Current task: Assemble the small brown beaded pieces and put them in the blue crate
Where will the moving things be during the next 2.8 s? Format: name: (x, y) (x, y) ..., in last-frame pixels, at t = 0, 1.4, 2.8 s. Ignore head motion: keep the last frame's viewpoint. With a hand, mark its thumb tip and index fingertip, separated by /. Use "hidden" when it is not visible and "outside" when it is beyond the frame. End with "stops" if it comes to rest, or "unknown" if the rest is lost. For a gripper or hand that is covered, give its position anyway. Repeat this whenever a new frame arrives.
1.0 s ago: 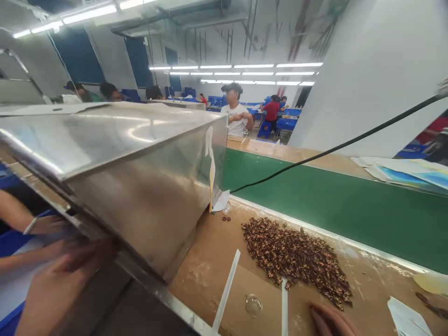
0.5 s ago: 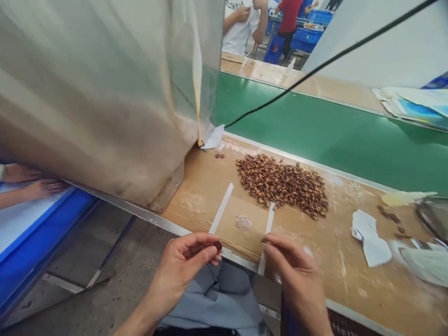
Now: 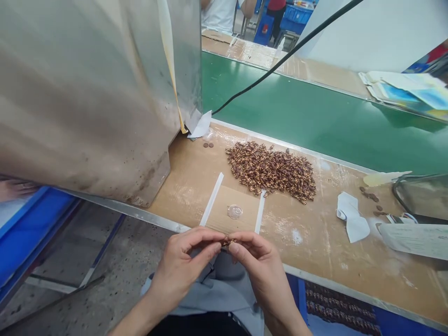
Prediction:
left hand: (221, 243)/(226, 240) (199, 260)/(201, 259) (225, 251)/(236, 262)
right hand: (230, 245)/(229, 240) (248, 255)/(246, 257) (242, 252)/(237, 253)

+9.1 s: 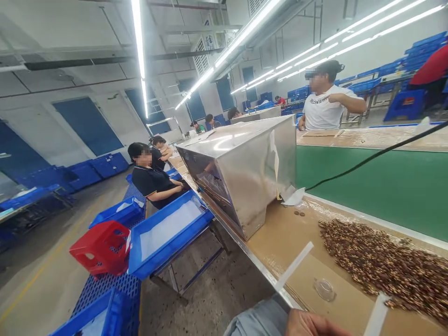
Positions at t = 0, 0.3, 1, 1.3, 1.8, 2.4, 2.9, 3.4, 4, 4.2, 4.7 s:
brown and gold beaded piece: hidden hidden hidden (361, 297) (327, 274) (323, 275) (325, 277) (322, 274) (325, 275) (328, 275) (329, 270)

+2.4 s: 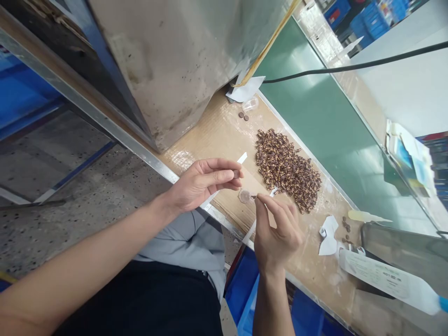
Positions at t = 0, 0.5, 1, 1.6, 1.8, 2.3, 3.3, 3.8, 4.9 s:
small brown disc: (236, 174) (234, 174) (235, 174) (233, 183) (233, 183) (243, 193) (263, 215) (263, 215) (271, 220)
brown and gold beaded piece: (253, 197) (253, 198) (253, 197) (254, 195) (256, 196) (267, 197) (272, 216) (270, 215) (270, 221)
left hand: (238, 175)/(241, 169) (236, 175)/(240, 170) (236, 175)/(240, 170) (234, 183)/(237, 181) (236, 183)/(238, 178) (246, 191)/(244, 189) (267, 212)/(259, 211) (267, 212)/(258, 211) (282, 220)/(266, 216)
right hand: (261, 200)/(256, 197) (259, 201)/(256, 199) (260, 201)/(255, 198) (261, 199)/(258, 197) (261, 199)/(259, 197) (274, 203)/(274, 200) (278, 217)/(279, 213) (274, 217)/(276, 214) (270, 222)/(278, 224)

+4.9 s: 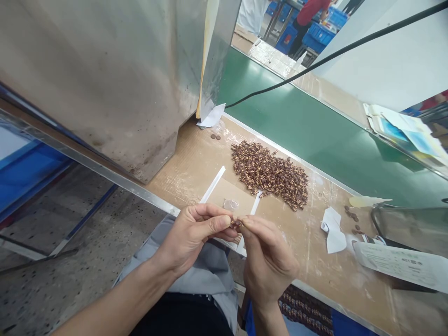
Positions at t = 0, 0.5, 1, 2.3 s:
left hand: (237, 219)/(232, 219) (239, 218)/(233, 220) (240, 216)/(234, 216) (238, 223)/(233, 242)
right hand: (242, 225)/(242, 225) (243, 226)/(242, 225) (243, 223)/(243, 220) (250, 224)/(252, 222)

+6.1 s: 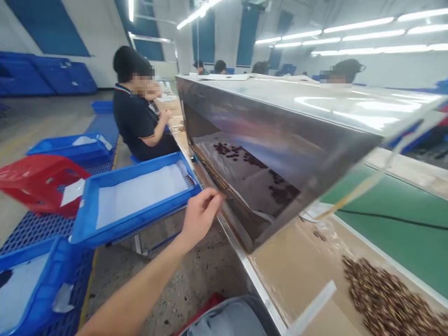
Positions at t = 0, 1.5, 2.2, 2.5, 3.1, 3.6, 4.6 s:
small brown disc: hidden (284, 311) outside outside outside outside (344, 332)
left hand: (222, 194)/(222, 206) (287, 316)/(282, 302) outside outside outside outside (346, 331)/(348, 331)

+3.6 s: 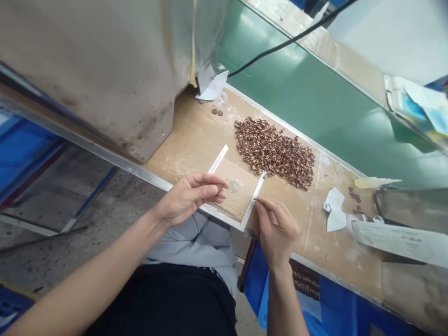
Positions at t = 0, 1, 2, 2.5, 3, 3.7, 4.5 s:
small brown disc: (220, 188) (208, 182) (207, 182) (210, 184) (220, 192) (232, 199) (232, 201)
brown and gold beaded piece: (255, 199) (235, 187) (237, 186) (236, 185) (255, 188) (252, 198) (247, 200)
left hand: (222, 189)/(223, 183) (206, 181)/(213, 179) (205, 180)/(213, 178) (210, 183)/(215, 180) (221, 190)/(225, 189) (233, 197)/(235, 196) (233, 198)/(233, 200)
right hand: (263, 202)/(258, 201) (241, 187)/(239, 187) (243, 188)/(238, 186) (244, 187)/(240, 186) (259, 190)/(260, 188) (256, 202)/(257, 197) (250, 202)/(252, 198)

